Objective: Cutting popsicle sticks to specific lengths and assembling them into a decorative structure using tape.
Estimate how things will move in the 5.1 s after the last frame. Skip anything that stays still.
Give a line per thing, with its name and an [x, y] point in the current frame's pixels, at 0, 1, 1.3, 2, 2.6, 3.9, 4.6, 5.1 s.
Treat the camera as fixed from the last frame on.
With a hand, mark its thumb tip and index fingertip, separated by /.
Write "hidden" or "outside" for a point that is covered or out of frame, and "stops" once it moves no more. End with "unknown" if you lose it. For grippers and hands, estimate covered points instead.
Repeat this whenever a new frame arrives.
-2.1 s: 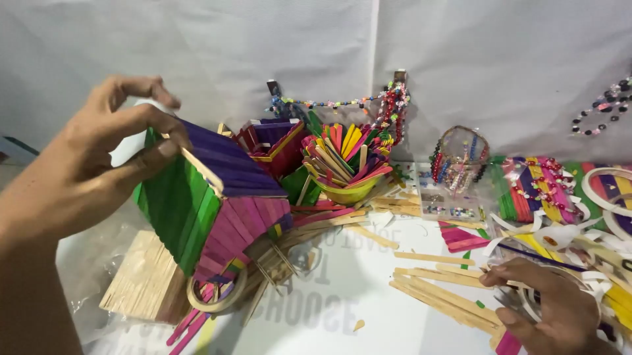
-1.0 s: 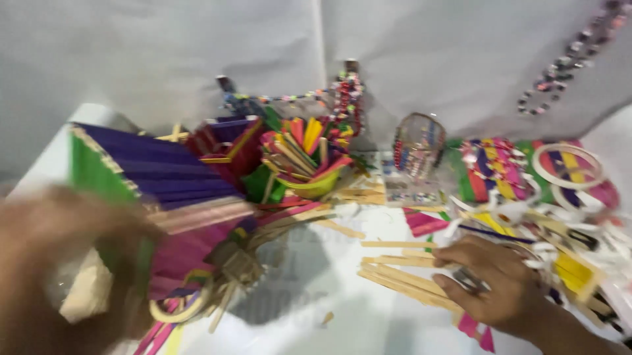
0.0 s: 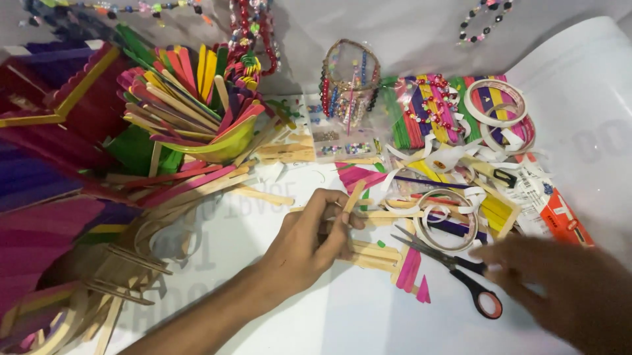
plain wooden popsicle stick: [350, 205] [341, 200] [340, 198] [346, 232] [304, 200] [313, 208] [317, 212] [317, 214]
black and red handled scissors: [449, 262] [486, 283] [406, 203] [417, 200] [411, 221] [389, 243] stops
left hand: [346, 220]/[348, 210] [336, 203]/[349, 193] [334, 203]/[344, 192] [351, 232]/[365, 225] [323, 195]/[341, 197] [341, 208]/[357, 207] [344, 211]/[360, 212] [347, 214]/[362, 223]
right hand: [499, 270]/[474, 256] [505, 327]/[485, 270] [408, 262]/[407, 189] [394, 242]/[402, 211] [386, 266]/[397, 219] [384, 326]/[380, 259] [400, 334]/[379, 268] [394, 332]/[381, 267]

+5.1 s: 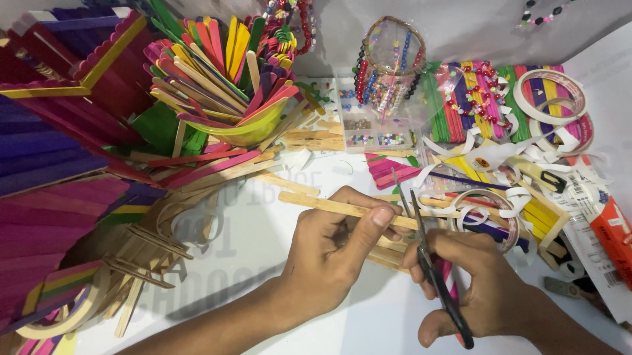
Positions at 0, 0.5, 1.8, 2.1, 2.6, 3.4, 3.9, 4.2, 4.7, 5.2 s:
plain wooden popsicle stick: [348, 209] [346, 209] [343, 206] [339, 200] [364, 161] [419, 182] [431, 177] stops
black and red handled scissors: [423, 248] [421, 246] [459, 260] [442, 238] [434, 239] [421, 242] [428, 238] [421, 240] [419, 239] [415, 241]
left hand: [383, 212]/[396, 223] [384, 213]/[391, 217] [377, 209]/[394, 206] [374, 205]/[387, 206] [373, 200]/[384, 189] [390, 225]/[391, 230] [384, 217]/[387, 224] [390, 224]/[394, 224] [391, 225]/[400, 223] [390, 224]/[396, 233]
right hand: [424, 343]/[410, 269] [412, 341]/[411, 270] [466, 237]/[404, 253] [431, 320]/[443, 190] [413, 319]/[409, 247] [407, 331]/[401, 259] [409, 313]/[403, 246] [406, 322]/[405, 260] [407, 321]/[420, 277] [404, 321]/[397, 249]

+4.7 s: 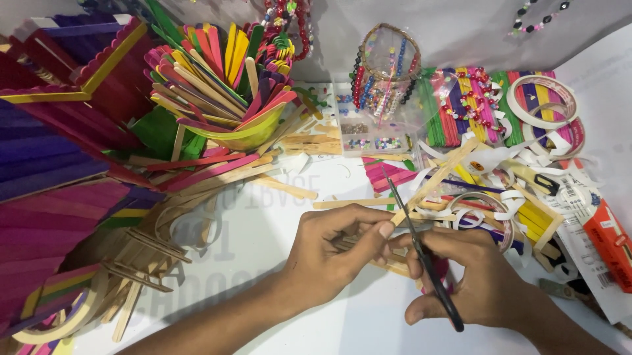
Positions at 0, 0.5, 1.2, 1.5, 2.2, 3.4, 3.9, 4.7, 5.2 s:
plain wooden popsicle stick: [432, 183] [428, 185] [435, 190] [427, 192] [434, 189] [445, 212] [451, 218] hidden hidden
black and red handled scissors: [416, 241] [412, 243] [414, 246] [415, 244] [415, 248] [417, 253] [417, 254] [429, 250] [425, 248]
left hand: [388, 227]/[397, 225] [386, 226]/[393, 235] [390, 230]/[393, 239] [369, 211]/[389, 225] [390, 232]/[395, 246] [401, 248]/[400, 266] [403, 255]/[406, 270] [347, 191]/[345, 183] [312, 204]/[316, 191]
right hand: [404, 322]/[417, 279] [401, 323]/[394, 251] [404, 328]/[412, 282] [403, 324]/[395, 254] [403, 331]/[416, 285] [410, 348]/[405, 268] [412, 353]/[415, 278] [461, 285]/[427, 225] [422, 266]/[412, 231]

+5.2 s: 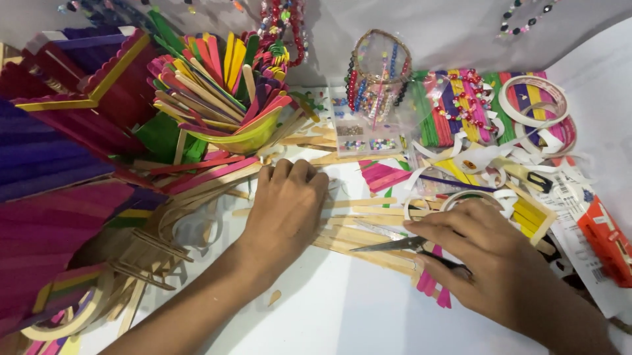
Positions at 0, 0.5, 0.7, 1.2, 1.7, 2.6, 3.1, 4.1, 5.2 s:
plain wooden popsicle stick: hidden [389, 223] [379, 222] [393, 220] [388, 228] [388, 235] [377, 257] [405, 241] [352, 200]
left hand: [310, 204]/[314, 191] [395, 234]/[392, 235] [392, 232]/[393, 222] [393, 237]/[392, 215] [382, 237]/[385, 226] [381, 239]/[386, 235] [386, 241]/[395, 235] [395, 253]/[394, 243] [343, 184]/[335, 185]
right hand: [417, 262]/[406, 228] [388, 232]/[384, 211] [398, 216]/[394, 205] [409, 218]/[409, 205] [402, 235]/[406, 231] [398, 240]/[403, 230] [399, 237]/[403, 229] [407, 245]/[412, 224] [448, 282]/[414, 239]

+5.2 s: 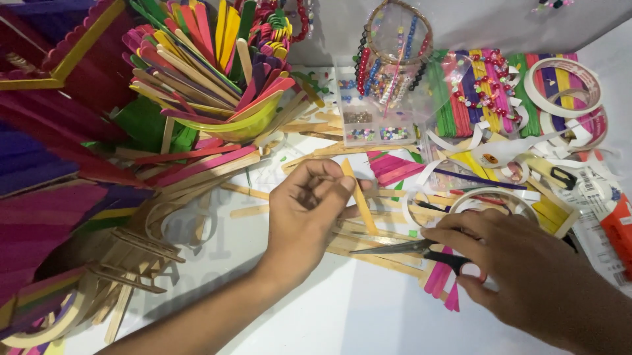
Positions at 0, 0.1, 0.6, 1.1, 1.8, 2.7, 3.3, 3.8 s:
plain wooden popsicle stick: [359, 197] [356, 193] [339, 176] [371, 199] [372, 199] [415, 253] [433, 283] [417, 243]
black and red handled scissors: [425, 248] [426, 247] [492, 225] [458, 237] [470, 238] [467, 209] [462, 221] [471, 236]
left hand: [350, 179]/[341, 180] [342, 176]/[337, 176] [324, 160]/[321, 158] [361, 186]/[358, 182] [361, 187]/[355, 185] [408, 250]/[400, 213] [418, 275]/[409, 264] [395, 242]/[401, 237]
right hand: [457, 282]/[422, 236] [471, 278]/[431, 232] [531, 273]/[509, 210] [487, 287]/[471, 218] [506, 274]/[477, 218] [416, 249]/[429, 239] [425, 277]/[444, 269] [430, 255]/[438, 241]

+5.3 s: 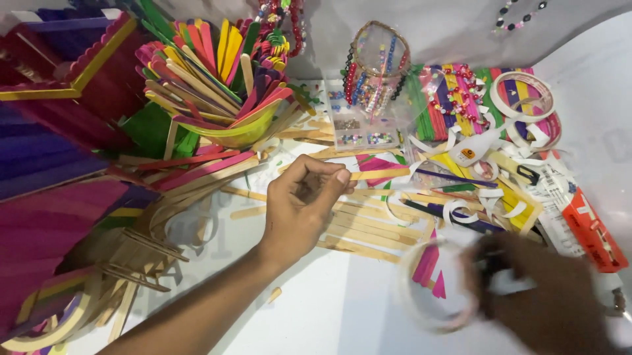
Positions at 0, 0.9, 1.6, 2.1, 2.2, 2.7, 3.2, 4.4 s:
plain wooden popsicle stick: [373, 175] [366, 165] [405, 245] [402, 253] [402, 253] [405, 251] [383, 210] [380, 188]
black and red handled scissors: [489, 266] [418, 253] [418, 253] [418, 253] [418, 253] [418, 253] [418, 253] [420, 216]
thin white tape roll: [438, 286] [367, 301] [367, 301] [367, 301] [367, 301] [367, 301] [367, 301] [344, 229]
small white glue bottle: [472, 150] [472, 150] [439, 149] [289, 137] [287, 137] [298, 135] stops
left hand: [344, 174]/[343, 176] [336, 167]/[334, 166] [383, 249]/[388, 242] [379, 253]/[383, 251] [377, 252]/[383, 250] [377, 250]/[380, 247] [360, 210]/[359, 209] [351, 189]/[347, 187]
right hand: [471, 287]/[469, 259] [494, 231]/[489, 204] [467, 133]/[497, 107] [291, 129]/[307, 102] [290, 122]/[307, 105] [296, 134]/[309, 97] [371, 133]/[378, 98] [398, 213]/[418, 207]

